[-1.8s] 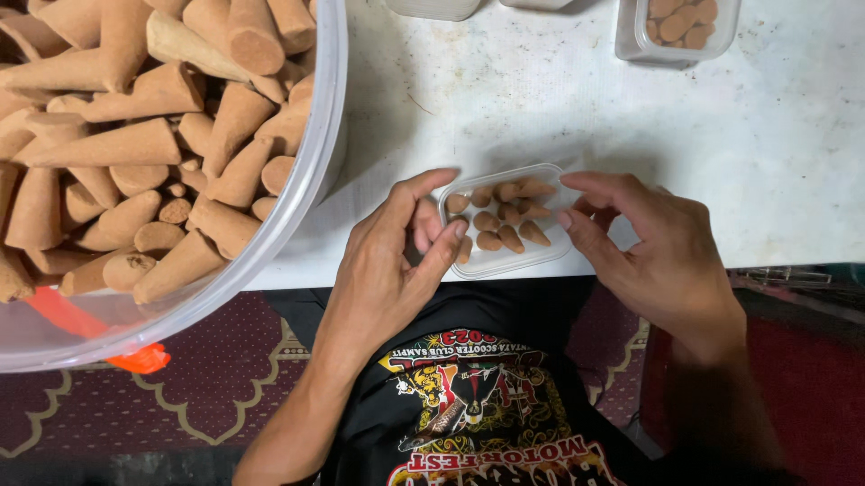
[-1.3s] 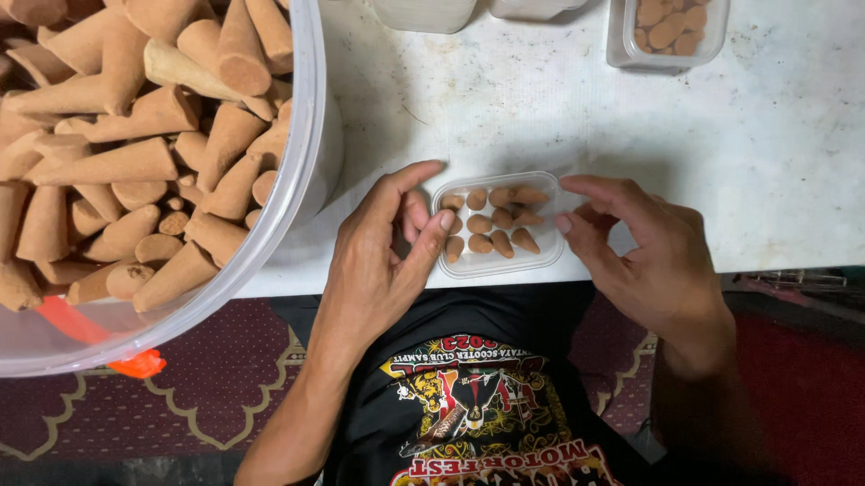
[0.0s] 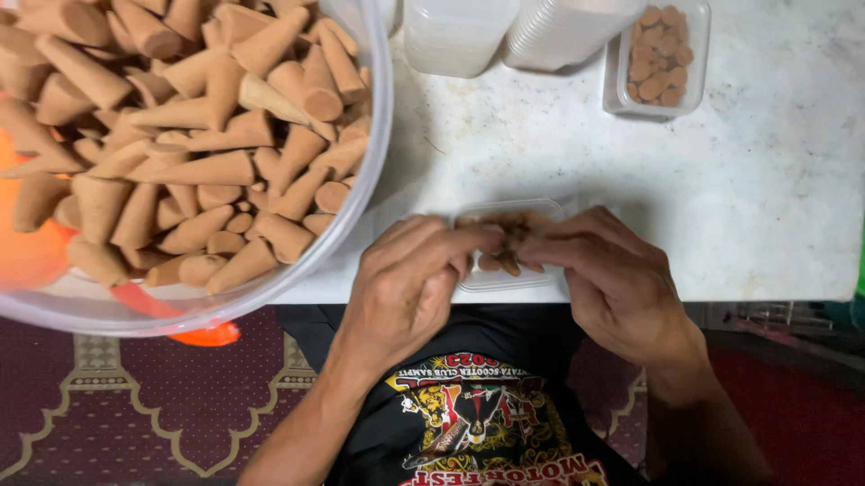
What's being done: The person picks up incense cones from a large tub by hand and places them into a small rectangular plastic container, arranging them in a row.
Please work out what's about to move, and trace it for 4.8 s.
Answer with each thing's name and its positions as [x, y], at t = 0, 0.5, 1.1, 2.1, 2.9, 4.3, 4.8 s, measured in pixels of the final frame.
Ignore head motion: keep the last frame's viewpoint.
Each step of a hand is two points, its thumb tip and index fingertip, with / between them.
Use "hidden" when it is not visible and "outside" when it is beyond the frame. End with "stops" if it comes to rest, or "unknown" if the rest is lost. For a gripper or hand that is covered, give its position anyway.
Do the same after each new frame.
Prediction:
brown incense cone: hidden hidden hidden [221, 111] [237, 156] [273, 158] [266, 158]
left hand: [451, 243]/[492, 241] [351, 409]/[398, 393] outside [160, 195]/[114, 200] [214, 207]/[216, 216] [286, 176]/[258, 188] [133, 215]/[43, 240]
right hand: [560, 246]/[527, 254] [460, 210]/[427, 197] outside [260, 120]/[197, 72] [280, 160]/[215, 127] [308, 159]/[251, 136] [297, 158]/[244, 135]

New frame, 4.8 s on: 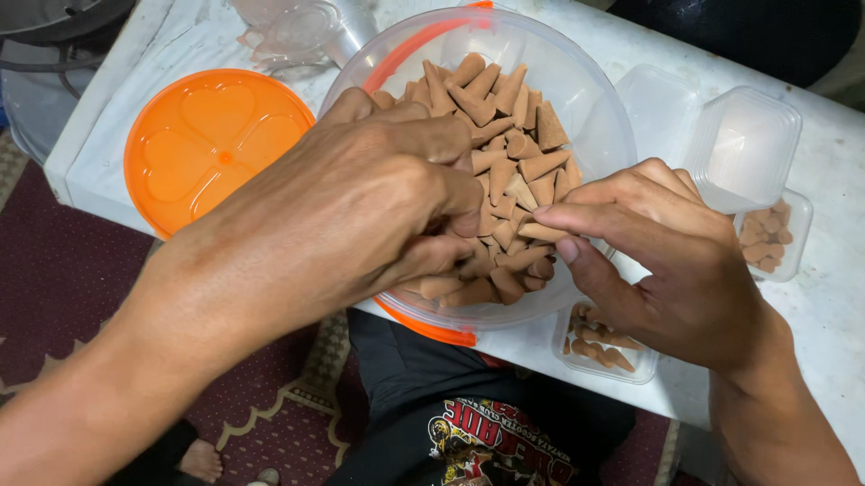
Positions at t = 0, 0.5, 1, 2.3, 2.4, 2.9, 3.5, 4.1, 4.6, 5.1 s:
brown incense cone: [542, 232] [645, 249] [772, 356] [771, 381] [752, 375] [641, 334] [628, 328] stops
left hand: [473, 246]/[422, 245] [578, 267]/[568, 278] [735, 372]/[753, 373] [787, 410]/[788, 389] [753, 387]/[741, 370] [626, 298]/[636, 278] [602, 289]/[618, 274] stops
right hand: [559, 238]/[541, 216] [636, 250]/[624, 227] [789, 344]/[743, 333] [772, 408]/[776, 364] [744, 393]/[759, 371] [645, 338]/[648, 338] [643, 333]/[644, 338] [630, 336]/[633, 329] [616, 339]/[621, 332] [626, 345]/[620, 340]

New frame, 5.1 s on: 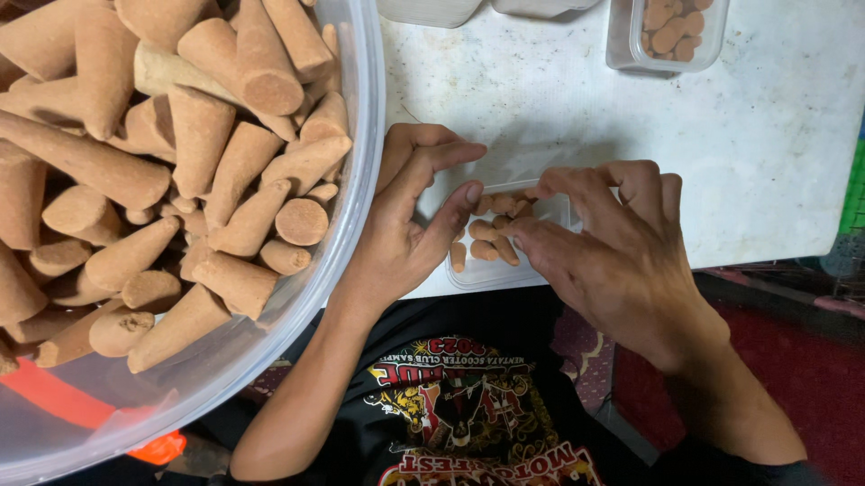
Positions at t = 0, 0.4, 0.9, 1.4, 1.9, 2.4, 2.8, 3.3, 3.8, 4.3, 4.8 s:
long brown incense cone: hidden hidden hidden hidden hidden outside [187, 131] [99, 162] hidden hidden hidden
brown incense cone: hidden hidden hidden hidden hidden hidden hidden hidden [190, 136] [225, 119] [443, 245]
left hand: [471, 183]/[480, 152] [472, 184]/[478, 152] [471, 183]/[478, 152] outside unknown
right hand: [526, 236]/[516, 234] [533, 234]/[534, 215] [548, 212]/[547, 206] [474, 193]/[476, 186] outside outside unknown

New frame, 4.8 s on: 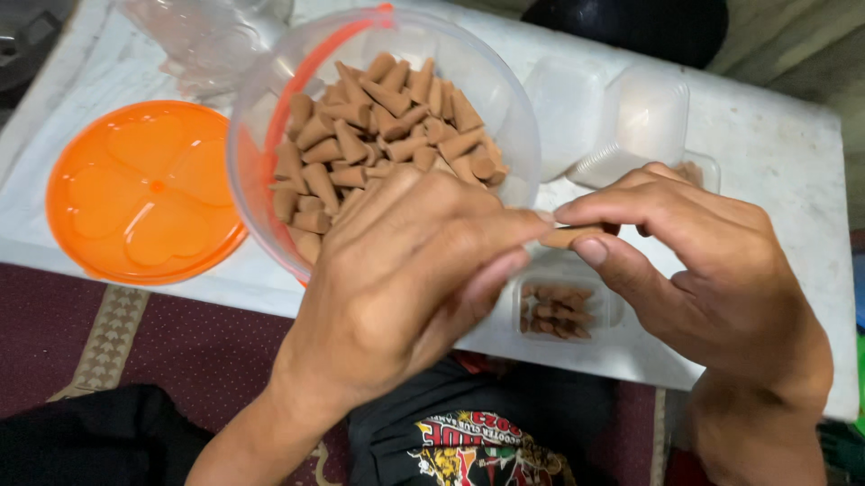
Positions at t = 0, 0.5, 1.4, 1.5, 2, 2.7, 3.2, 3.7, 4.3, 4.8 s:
brown incense cone: [568, 238] [623, 306] [573, 318] [573, 319] [573, 321] [575, 317] [578, 314] hidden hidden hidden
left hand: [523, 253]/[544, 223] [559, 298]/[574, 292] [563, 319]/[559, 312] [564, 316]/[554, 313] [565, 311]/[563, 307] [565, 312]/[555, 310] [557, 294]/[551, 294] [588, 322]/[583, 306] [299, 157]/[314, 121] [214, 146]/[220, 101]
right hand: [576, 243]/[570, 220] [619, 325]/[646, 298] [576, 324]/[582, 319] [577, 324]/[582, 316] [580, 326]/[579, 322] [587, 325]/[580, 312] [598, 315]/[593, 309] [604, 312]/[600, 301] [485, 230]/[460, 222] [350, 198]/[346, 190]

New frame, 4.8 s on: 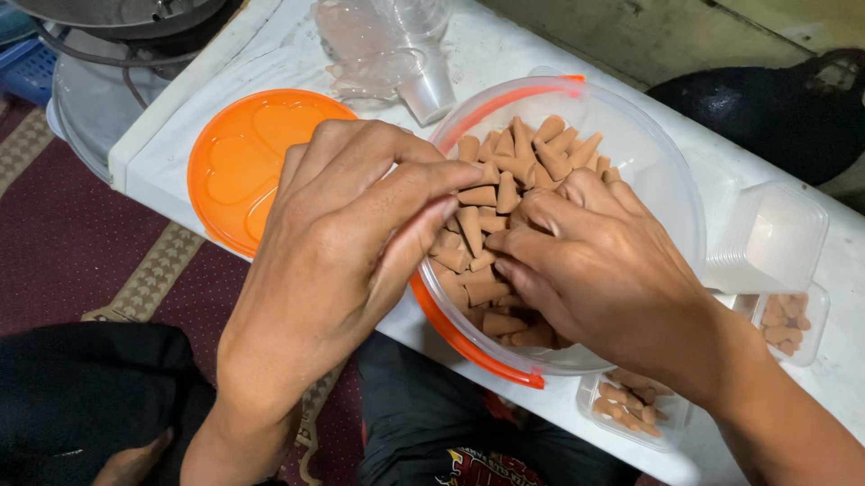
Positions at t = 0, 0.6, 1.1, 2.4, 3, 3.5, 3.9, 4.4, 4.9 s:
brown incense cone: hidden [563, 297] [753, 416] [648, 392] [653, 385] [659, 383] [665, 380] stops
left hand: [454, 206]/[478, 170] [562, 299]/[554, 274] [734, 394]/[684, 424] [640, 384]/[643, 373] [641, 379]/[643, 374] [640, 379]/[642, 373] [647, 378]/[646, 373] [657, 384]/[651, 370] [662, 389]/[656, 371]
right hand: [507, 258]/[501, 248] [562, 306]/[567, 295] [727, 422]/[769, 404] [643, 396]/[658, 401] [644, 393]/[654, 397] [691, 404]/[690, 399] [683, 408]/[684, 405] [686, 411]/[682, 405] [691, 428]/[666, 398]

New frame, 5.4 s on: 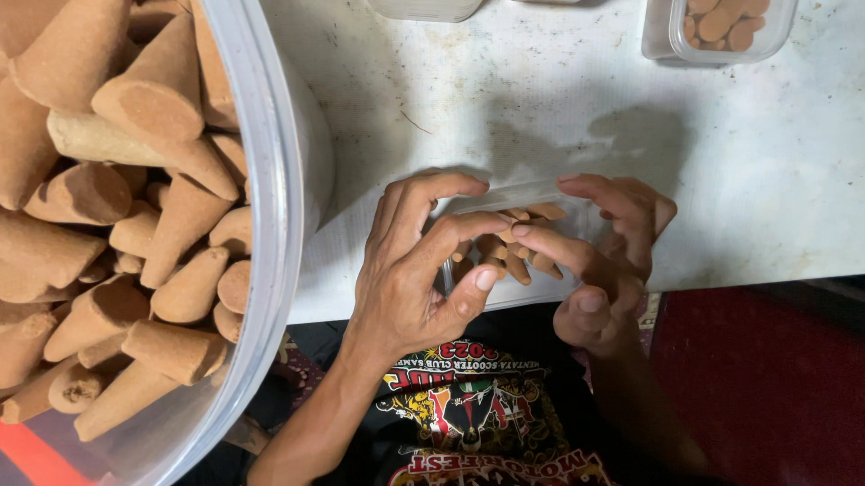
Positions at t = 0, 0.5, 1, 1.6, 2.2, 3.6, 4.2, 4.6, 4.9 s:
left hand: [489, 267]/[503, 218] [475, 257]/[494, 220] [472, 255]/[496, 220] [475, 253]/[501, 223] [473, 257]/[499, 229] [474, 249]/[470, 257] [508, 323]/[495, 301] unknown
right hand: [597, 298]/[522, 233] [599, 296]/[521, 234] [591, 289]/[520, 239] [589, 288]/[519, 236] [590, 287]/[519, 239] [603, 304]/[532, 257] [608, 307]/[554, 251] [443, 484]/[424, 344] unknown

